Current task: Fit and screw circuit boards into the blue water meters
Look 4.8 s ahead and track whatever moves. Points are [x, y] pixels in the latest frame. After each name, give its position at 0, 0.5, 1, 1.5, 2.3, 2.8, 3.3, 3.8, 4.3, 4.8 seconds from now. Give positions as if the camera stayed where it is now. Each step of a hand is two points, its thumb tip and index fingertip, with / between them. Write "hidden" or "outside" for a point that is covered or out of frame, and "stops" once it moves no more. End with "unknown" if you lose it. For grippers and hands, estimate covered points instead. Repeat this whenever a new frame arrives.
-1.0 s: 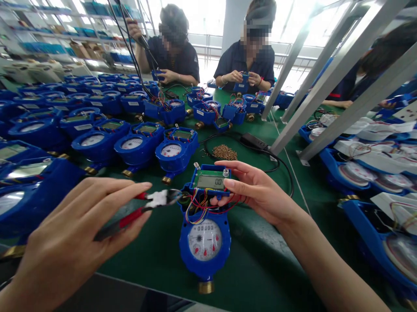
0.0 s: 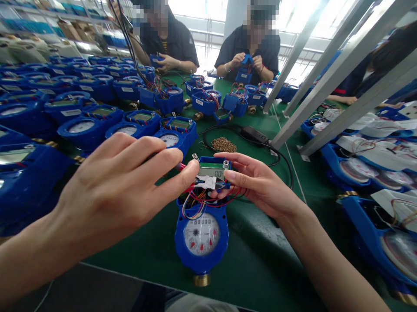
red-and-black-handled cutting pliers: [190, 181] [190, 182] [187, 182] [187, 184] [186, 195] [184, 193] [182, 190] [180, 188] [180, 185] [183, 185]
left hand: [175, 179]/[194, 167] [175, 177]/[191, 171] [177, 180]/[188, 170] [178, 177]/[188, 172] [177, 191]/[185, 182] unknown
right hand: [223, 173]/[215, 155] [221, 173]/[214, 155] [221, 175]/[218, 157] [221, 175]/[217, 157] [218, 177]/[220, 158] [220, 177]/[219, 157] [220, 173]/[219, 156] [219, 177]/[216, 158] [218, 179]/[216, 159] [218, 181]/[217, 159]

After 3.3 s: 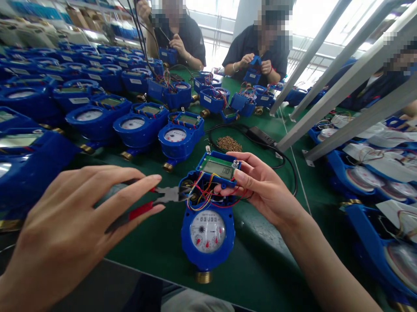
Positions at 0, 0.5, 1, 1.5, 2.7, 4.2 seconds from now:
right hand: [232, 171]/[230, 155] [232, 176]/[228, 156] stops

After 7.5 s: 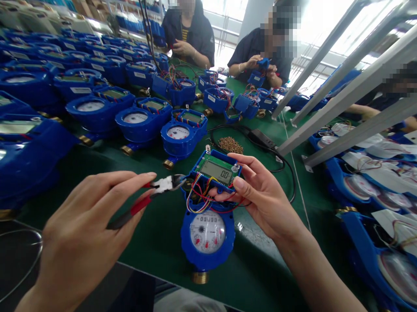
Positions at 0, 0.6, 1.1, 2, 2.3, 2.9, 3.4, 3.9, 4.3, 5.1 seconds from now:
red-and-black-handled cutting pliers: hidden [193, 188] [196, 185] [189, 197] [189, 202] [185, 205] [189, 205] [184, 207] [182, 201] [184, 192]
right hand: [230, 180]/[231, 158] [234, 176]/[233, 158] [234, 179]/[234, 159] [229, 182]/[239, 163] [228, 183]/[240, 166] [227, 184]/[238, 167] [226, 186]/[239, 169] [225, 187]/[238, 169] [226, 188]/[237, 170] [226, 187]/[236, 167]

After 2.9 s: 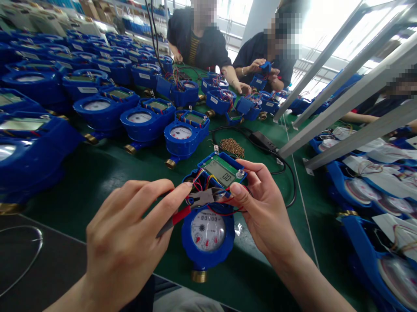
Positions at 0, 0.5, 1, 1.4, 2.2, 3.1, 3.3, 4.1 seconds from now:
red-and-black-handled cutting pliers: [188, 203] [191, 202] [187, 204] [185, 198] [187, 189] [184, 192] [152, 178] [142, 188]
left hand: [173, 202]/[190, 187] [168, 204]/[190, 189] [170, 201]/[187, 192] [165, 195]/[186, 187] [169, 184]/[191, 182] [171, 188]/[189, 182] [155, 180]/[159, 171] [153, 186]/[148, 177]
right hand: [229, 183]/[240, 167] [227, 185]/[240, 169] [226, 186]/[239, 169] [227, 186]/[238, 169] [228, 186]/[237, 166] [227, 185]/[237, 167] [230, 181]/[236, 163] [231, 175]/[232, 159]

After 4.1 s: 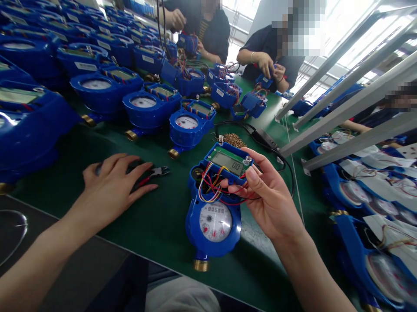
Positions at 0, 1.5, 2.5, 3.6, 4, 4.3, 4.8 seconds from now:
LCD circuit board in blue tray: [227, 163] [235, 162] [247, 165] [249, 165] [251, 165] [248, 166] [237, 159]
left hand: [156, 175]/[150, 165] [228, 184]/[232, 139] [223, 182]/[230, 176] [231, 177]/[234, 184] [232, 176]/[231, 162] [244, 183]/[254, 145] [236, 175]/[238, 143]
right hand: [245, 167]/[244, 151] [242, 168]/[247, 146] [243, 171]/[248, 149] [247, 171]/[253, 154] [248, 172]/[252, 153] [247, 172]/[251, 152] [243, 173]/[250, 144]

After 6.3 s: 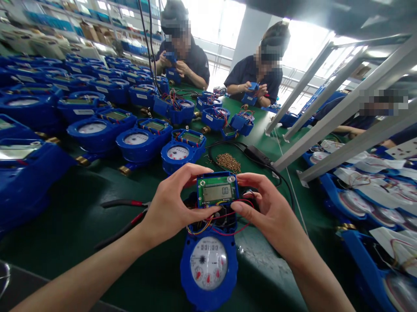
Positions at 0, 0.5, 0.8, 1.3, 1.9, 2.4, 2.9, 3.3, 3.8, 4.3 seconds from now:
left hand: [218, 204]/[212, 176] [217, 202]/[206, 173] stops
right hand: [230, 200]/[236, 178] [244, 195]/[244, 194] [245, 194]/[246, 198] [245, 194]/[246, 199] [247, 196]/[243, 197] [244, 196]/[240, 195] [233, 201]/[232, 207] [228, 200]/[232, 208] [228, 199]/[233, 208] [237, 197]/[247, 193]

